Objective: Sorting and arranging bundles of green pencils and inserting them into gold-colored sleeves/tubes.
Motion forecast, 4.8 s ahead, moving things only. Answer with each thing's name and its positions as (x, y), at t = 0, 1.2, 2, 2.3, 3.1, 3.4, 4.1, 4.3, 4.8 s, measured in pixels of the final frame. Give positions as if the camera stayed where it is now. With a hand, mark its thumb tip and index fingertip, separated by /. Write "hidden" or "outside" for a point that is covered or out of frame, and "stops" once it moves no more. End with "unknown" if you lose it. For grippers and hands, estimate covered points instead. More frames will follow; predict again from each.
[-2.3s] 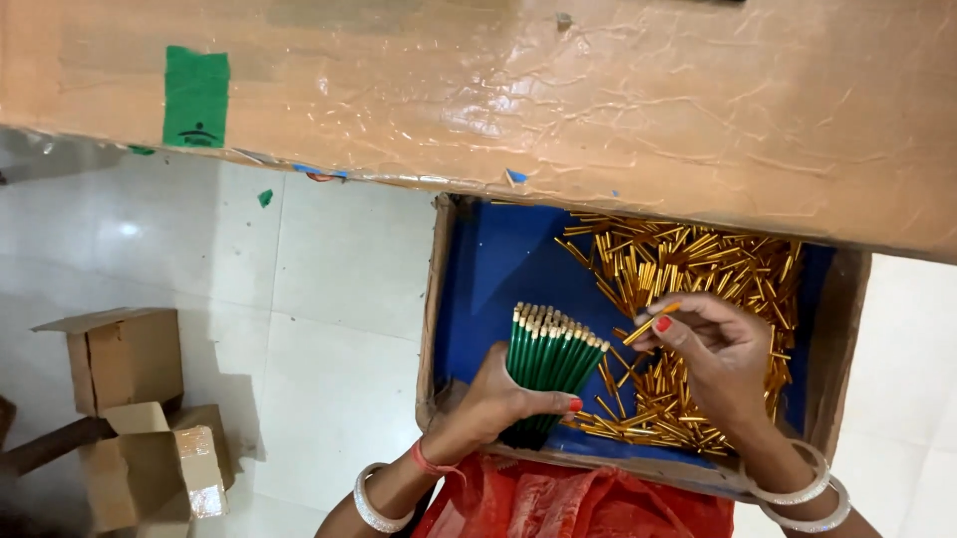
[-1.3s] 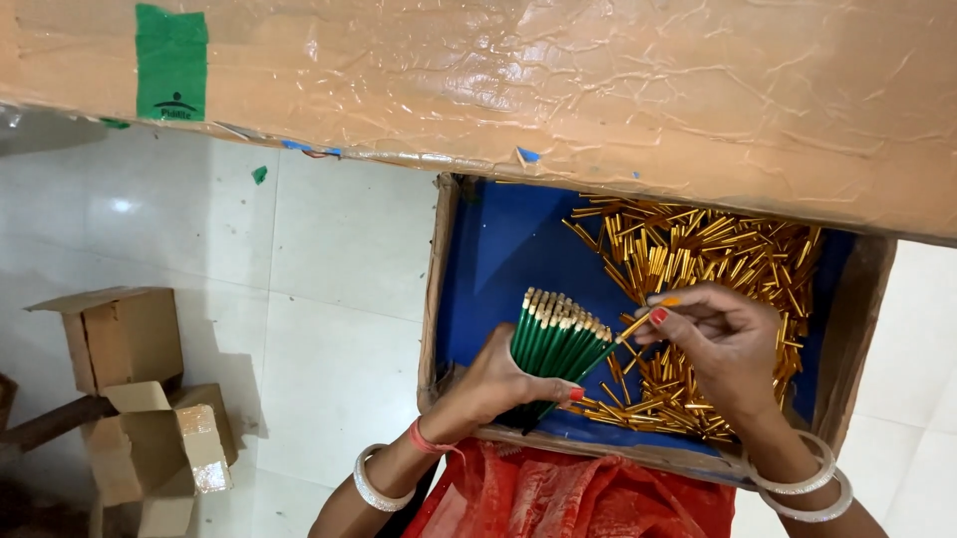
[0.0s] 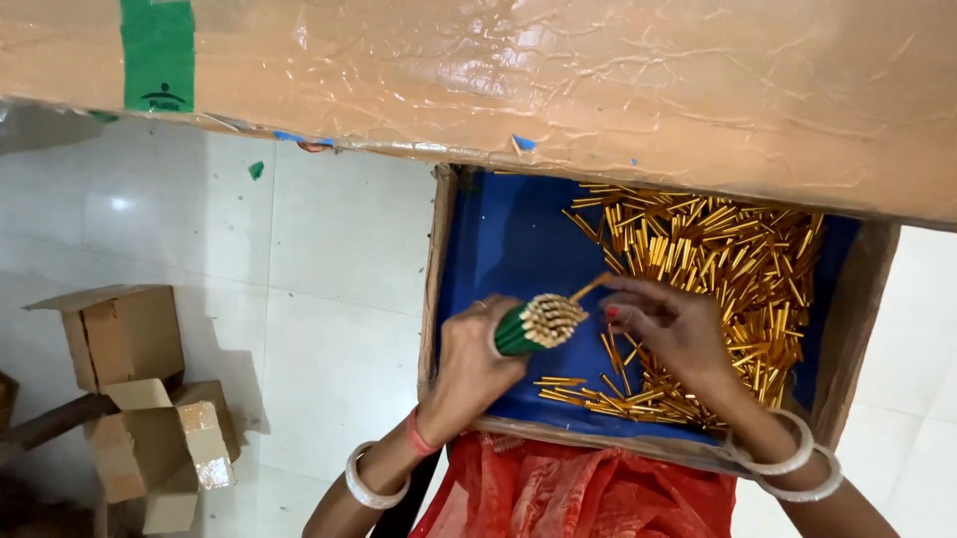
bundle of green pencils: (534, 326) (546, 333) (549, 343) (549, 335) (539, 340) (541, 346) (535, 327) (513, 310) (535, 339)
gold sleeve: (589, 287) (474, 208) stops
gold sleeve: hidden (653, 314) (631, 326) (603, 317) (474, 247) stops
gold sleeve: hidden hidden hidden hidden (655, 312) (643, 324) (604, 300) (517, 221) (517, 221)
left hand: (523, 341)/(534, 312) (574, 379)/(560, 354) (572, 391)/(576, 366) (531, 351)/(540, 327) (573, 385)/(568, 352) (575, 394)/(573, 363) (544, 345)/(543, 312) (542, 339)/(528, 311) (570, 384)/(567, 353)
right hand: (621, 305)/(615, 287) (653, 320)/(656, 301) (658, 312)/(655, 298) (630, 309)/(624, 294) (659, 312)/(654, 300) (655, 313)/(653, 304) (622, 310)/(618, 295) (644, 312)/(632, 289) (650, 314)/(643, 297)

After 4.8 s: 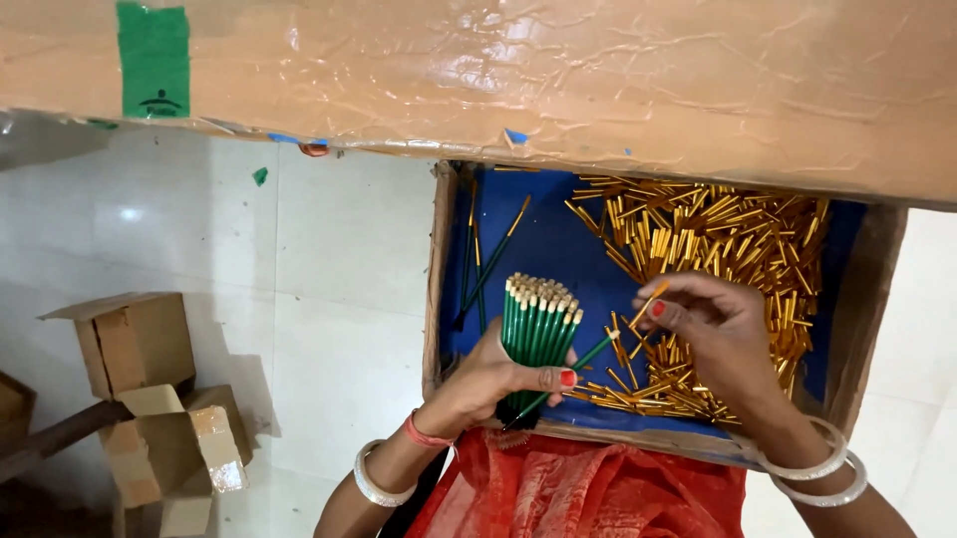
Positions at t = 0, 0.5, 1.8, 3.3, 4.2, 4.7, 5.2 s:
bundle of green pencils: (535, 333) (541, 333) (527, 334) (544, 338) (538, 339) (544, 344) (518, 319)
gold sleeve: (646, 308) (619, 326) (514, 224) hidden hidden hidden hidden
gold sleeve: hidden hidden hidden hidden (665, 300) (644, 315) (588, 281)
left hand: (571, 377)/(568, 347) (568, 376)/(563, 338) (566, 379)/(560, 358) (571, 361)/(572, 348) (572, 377)/(569, 357) (569, 385)/(571, 369) (507, 335)/(510, 312)
right hand: (651, 307)/(644, 290) (632, 318)/(627, 312) (641, 287)/(631, 283) (647, 336)/(622, 312) (665, 312)/(656, 297) (648, 319)/(642, 304) (587, 323)/(571, 290)

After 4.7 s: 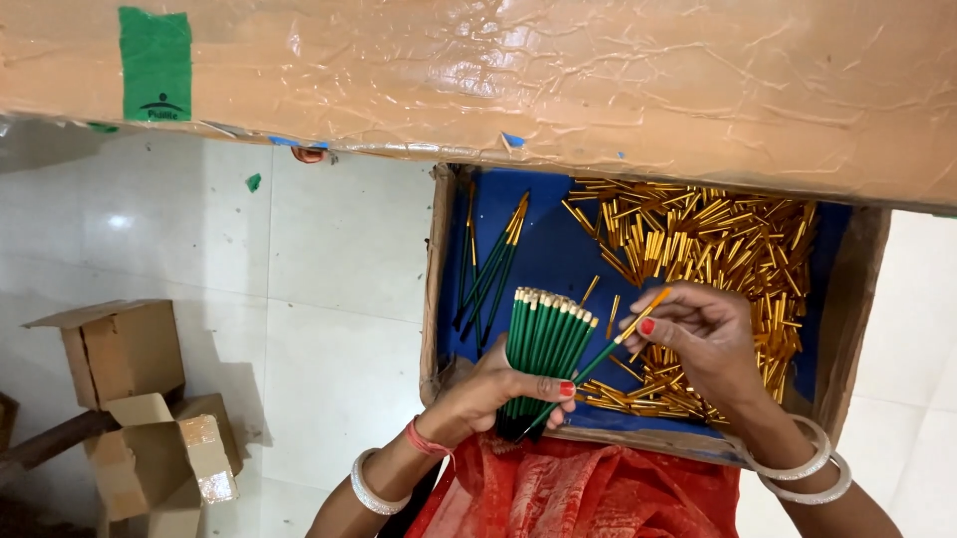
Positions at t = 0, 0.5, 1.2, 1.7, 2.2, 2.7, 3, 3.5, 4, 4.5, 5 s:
bundle of green pencils: (543, 347) (517, 322) (510, 330) (520, 335) (529, 332) (504, 327) (511, 335) (517, 336) (520, 333) (543, 346) (497, 312)
gold sleeve: (641, 317) (586, 284) (541, 258) (541, 258) (541, 258) hidden hidden hidden hidden hidden hidden
gold sleeve: hidden hidden (636, 298) (628, 304) (592, 283) hidden hidden hidden hidden hidden hidden
gold sleeve: hidden hidden hidden hidden hidden hidden (629, 295) (618, 308) (618, 310) (606, 303) (563, 265)
left hand: (568, 387)/(569, 372) (506, 339)/(509, 315) (549, 364)/(541, 337) (555, 372)/(554, 350) (507, 355)/(523, 327) (545, 359)/(537, 356) (551, 370)/(544, 361) (554, 373)/(551, 360) (553, 371)/(551, 357) (543, 359)/(544, 336) (528, 340)/(517, 324)
right hand: (644, 321)/(638, 307) (585, 327)/(568, 294) (627, 314)/(617, 307) (634, 305)/(622, 291) (593, 305)/(582, 292) (610, 302)/(598, 285) (640, 288)/(627, 280) (631, 296)/(622, 287) (630, 298)/(624, 292) (608, 302)/(604, 300) (639, 344)/(618, 329)

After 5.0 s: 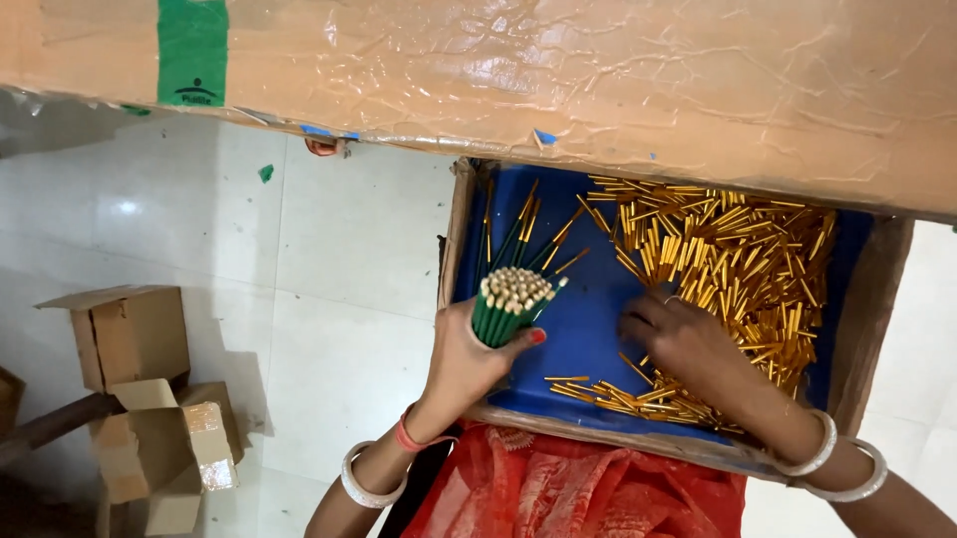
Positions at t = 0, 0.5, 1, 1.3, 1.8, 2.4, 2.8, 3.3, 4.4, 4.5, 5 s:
bundle of green pencils: (508, 306) (531, 335) (540, 335) (551, 335) (533, 323) (549, 336) stops
gold sleeve: hidden (645, 307) (633, 307) (620, 305) hidden hidden hidden hidden hidden hidden hidden
gold sleeve: hidden hidden hidden hidden hidden (658, 309) (655, 304) (622, 311) hidden hidden hidden
gold sleeve: hidden hidden hidden hidden hidden hidden hidden hidden (688, 267) (688, 279) (659, 305)
left hand: (539, 335)/(528, 318) (569, 375)/(560, 357) (569, 380)/(567, 358) (561, 369)/(558, 346) (569, 349)/(570, 336) (578, 367)/(577, 358) (584, 381)/(583, 353) (567, 367)/(557, 348) (576, 373)/(551, 330) (578, 376)/(561, 332) (582, 381)/(578, 347)
right hand: (648, 342)/(627, 327) (651, 301)/(643, 286) (643, 298)/(637, 287) (616, 306)/(616, 303) (649, 377)/(651, 362) (663, 318)/(654, 301) (665, 303)/(654, 290) (631, 311)/(622, 302) (676, 278)/(670, 260) (679, 288)/(674, 277) (664, 303)/(647, 302)

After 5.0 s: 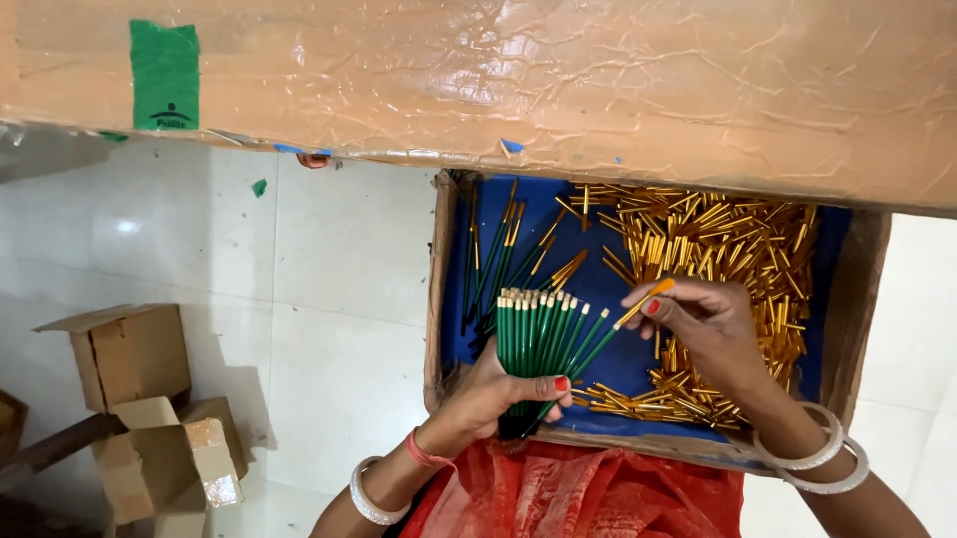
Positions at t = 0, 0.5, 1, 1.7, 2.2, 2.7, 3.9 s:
bundle of green pencils: (534, 342) (508, 326) (495, 322) (515, 334) (526, 331) (498, 318) (524, 335)
gold sleeve: (643, 303) (581, 267) hidden hidden hidden hidden hidden
left hand: (569, 381)/(565, 347) (492, 346)/(499, 311) (534, 357)/(531, 347) (551, 376)/(552, 364) (548, 366)/(541, 360) (511, 338)/(508, 310) (561, 376)/(555, 363)
right hand: (648, 301)/(632, 301) (604, 263)/(582, 247) (631, 234)/(624, 218) (646, 285)/(638, 272) (625, 292)/(623, 285) (649, 296)/(628, 279) (625, 306)/(621, 297)

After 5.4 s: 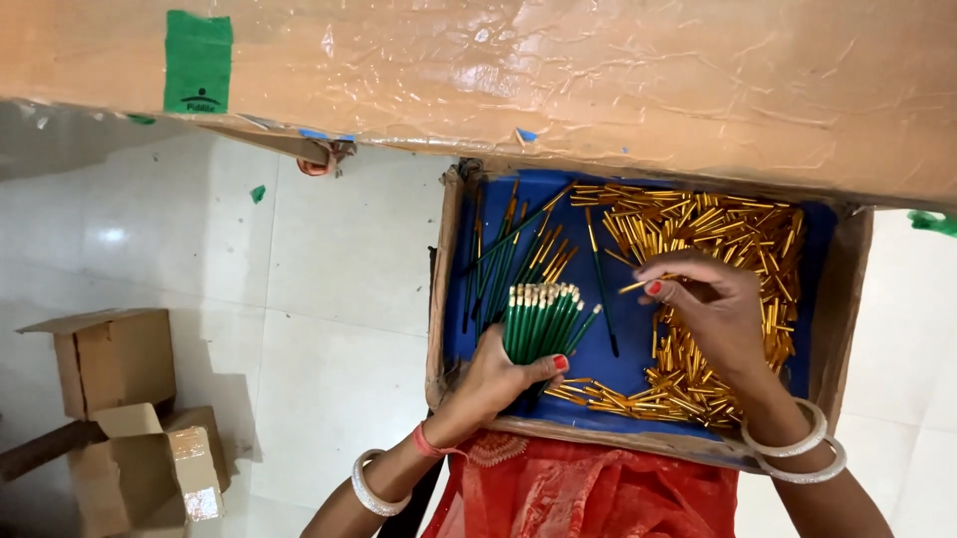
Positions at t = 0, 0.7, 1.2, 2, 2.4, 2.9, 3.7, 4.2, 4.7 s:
bundle of green pencils: (537, 329) (535, 331) (521, 321) (537, 338) (534, 340) (532, 335) (499, 310) (516, 325) (519, 327)
gold sleeve: (644, 282) (622, 299) (595, 296) (576, 262) (576, 262) (576, 262) hidden hidden hidden
gold sleeve: hidden hidden hidden (655, 276) (639, 298) (627, 305) (581, 308) stops
left hand: (564, 360)/(561, 353) (568, 364)/(556, 361) (524, 330)/(528, 310) (569, 370)/(566, 361) (568, 372)/(564, 358) (566, 370)/(566, 350) (528, 334)/(531, 329) (552, 356)/(550, 342) (553, 361)/(553, 348)
right hand: (652, 280)/(646, 271) (632, 286)/(623, 280) (623, 278)/(618, 246) (648, 286)/(644, 269) (649, 290)/(639, 282) (637, 297)/(629, 292) (629, 258)/(638, 251) (647, 275)/(644, 258) (644, 293)/(635, 286)

